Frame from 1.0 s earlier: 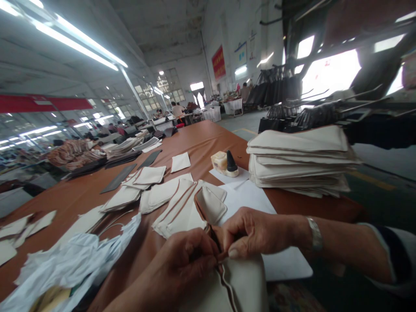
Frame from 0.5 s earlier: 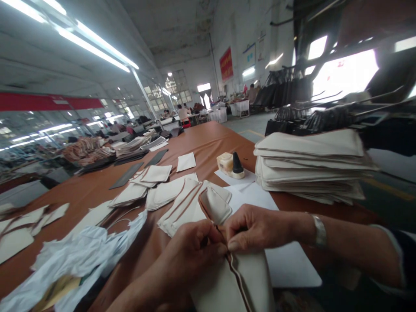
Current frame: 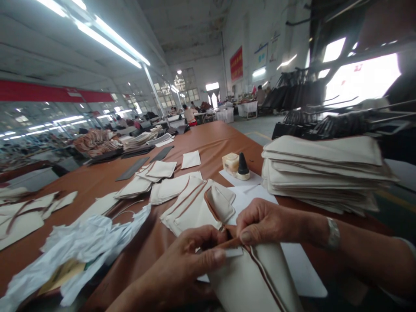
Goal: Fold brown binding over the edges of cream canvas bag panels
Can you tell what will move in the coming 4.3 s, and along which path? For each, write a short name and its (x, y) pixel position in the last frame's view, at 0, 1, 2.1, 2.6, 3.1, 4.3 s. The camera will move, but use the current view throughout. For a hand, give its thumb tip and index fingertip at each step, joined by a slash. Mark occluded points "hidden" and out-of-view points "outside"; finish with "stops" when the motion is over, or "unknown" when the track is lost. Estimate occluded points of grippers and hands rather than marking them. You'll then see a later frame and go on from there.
cream canvas pouch with brown binding: (247, 269) (255, 273) (250, 276) (252, 279) (244, 283) (234, 271)
left hand: (225, 247)/(223, 253) (234, 260)/(236, 263) (224, 256)/(225, 253) (228, 260)/(231, 259) (226, 251)/(224, 276) (240, 236)/(236, 245)
right hand: (242, 241)/(245, 248) (240, 246)/(245, 256) (238, 251)/(241, 258) (239, 259)/(242, 264) (248, 264)/(245, 261) (256, 234)/(238, 210)

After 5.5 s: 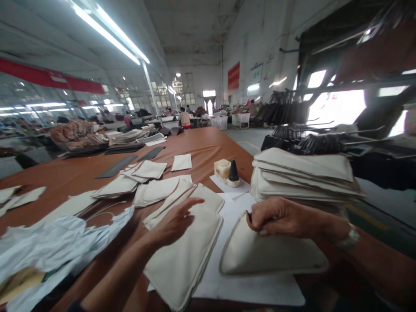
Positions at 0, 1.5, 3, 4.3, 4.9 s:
cream canvas pouch with brown binding: (270, 250) (238, 273) (240, 271) (238, 278) (242, 278)
left hand: (193, 216)/(202, 206) (242, 258)/(233, 263) (222, 244)/(224, 253) (241, 251)/(231, 266) (239, 259)/(227, 274)
right hand: (264, 236)/(264, 236) (243, 258)/(245, 255) (238, 253)/(238, 253) (252, 267)/(247, 270) (256, 266)/(250, 265)

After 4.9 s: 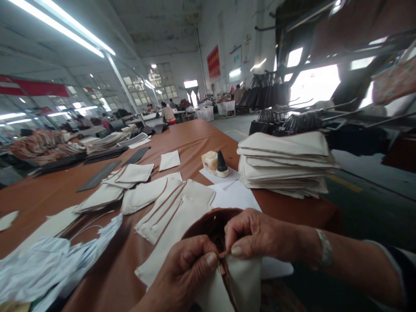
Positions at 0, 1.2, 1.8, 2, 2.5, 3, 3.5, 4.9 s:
cream canvas pouch with brown binding: (228, 269) (231, 258) (260, 112) (293, 119) (284, 142) stops
cream canvas pouch with brown binding: (176, 228) (176, 228) (176, 228) (176, 228) (184, 242) (203, 240) (176, 259) (222, 269)
left hand: (219, 254)/(211, 269) (217, 239)/(216, 254) (194, 183)/(182, 160) (177, 205)/(172, 197) (179, 215)/(175, 215) (191, 231)/(185, 230) (177, 222)/(184, 223) (221, 249)/(215, 258)
right hand: (234, 258)/(232, 256) (228, 230)/(230, 232) (288, 108)/(282, 113) (320, 102)/(314, 117) (295, 130)/(302, 116) (219, 189)/(206, 176) (202, 243)/(205, 240) (215, 235)/(222, 249)

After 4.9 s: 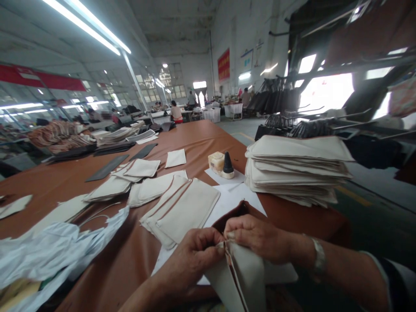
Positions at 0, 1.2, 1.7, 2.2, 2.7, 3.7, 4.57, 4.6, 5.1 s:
cream canvas pouch with brown binding: (237, 264) (234, 270) (244, 267) (244, 272) (237, 269) (242, 254) (230, 245) (227, 245) (236, 256)
left hand: (232, 247)/(224, 255) (231, 257)/(227, 257) (232, 254)/(225, 265) (235, 269)/(220, 266) (231, 253)/(222, 270) (198, 249)/(196, 248) (211, 240)/(210, 245) (210, 238)/(210, 243) (239, 243)/(227, 241)
right hand: (225, 233)/(231, 247) (240, 258)/(230, 260) (234, 240)/(239, 257) (234, 253)/(241, 261) (236, 258)/(239, 260) (248, 215)/(252, 221) (228, 218)/(230, 217) (229, 218)/(231, 217) (242, 234)/(235, 227)

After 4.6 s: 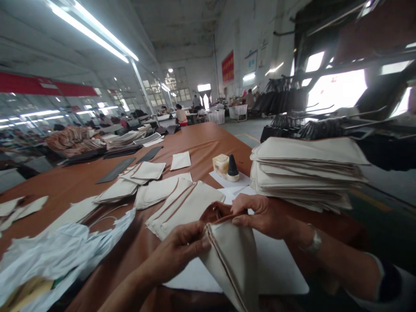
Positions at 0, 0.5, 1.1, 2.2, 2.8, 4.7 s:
cream canvas pouch with brown binding: (231, 256) (234, 274) (242, 264) (241, 272) (245, 277) (231, 225)
left hand: (214, 244)/(214, 249) (245, 252)/(232, 248) (251, 244)/(240, 253) (245, 245)/(235, 256) (244, 255)/(235, 266) unknown
right hand: (234, 224)/(236, 223) (248, 241)/(240, 233) (244, 231)/(248, 244) (251, 256)/(248, 264) (248, 254)/(253, 262) (251, 226)/(239, 194)

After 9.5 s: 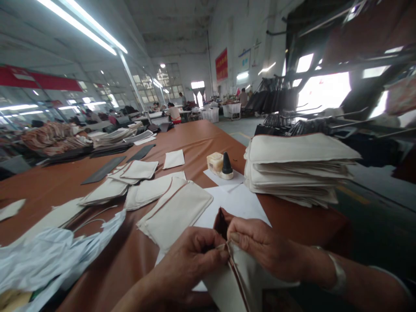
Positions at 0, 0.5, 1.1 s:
cream canvas pouch with brown binding: (235, 273) (244, 281) (243, 282)
left hand: (236, 252)/(226, 264) (236, 256)/(227, 270) (243, 263)/(230, 273)
right hand: (230, 232)/(235, 248) (239, 256)/(239, 255) (253, 272)/(249, 275)

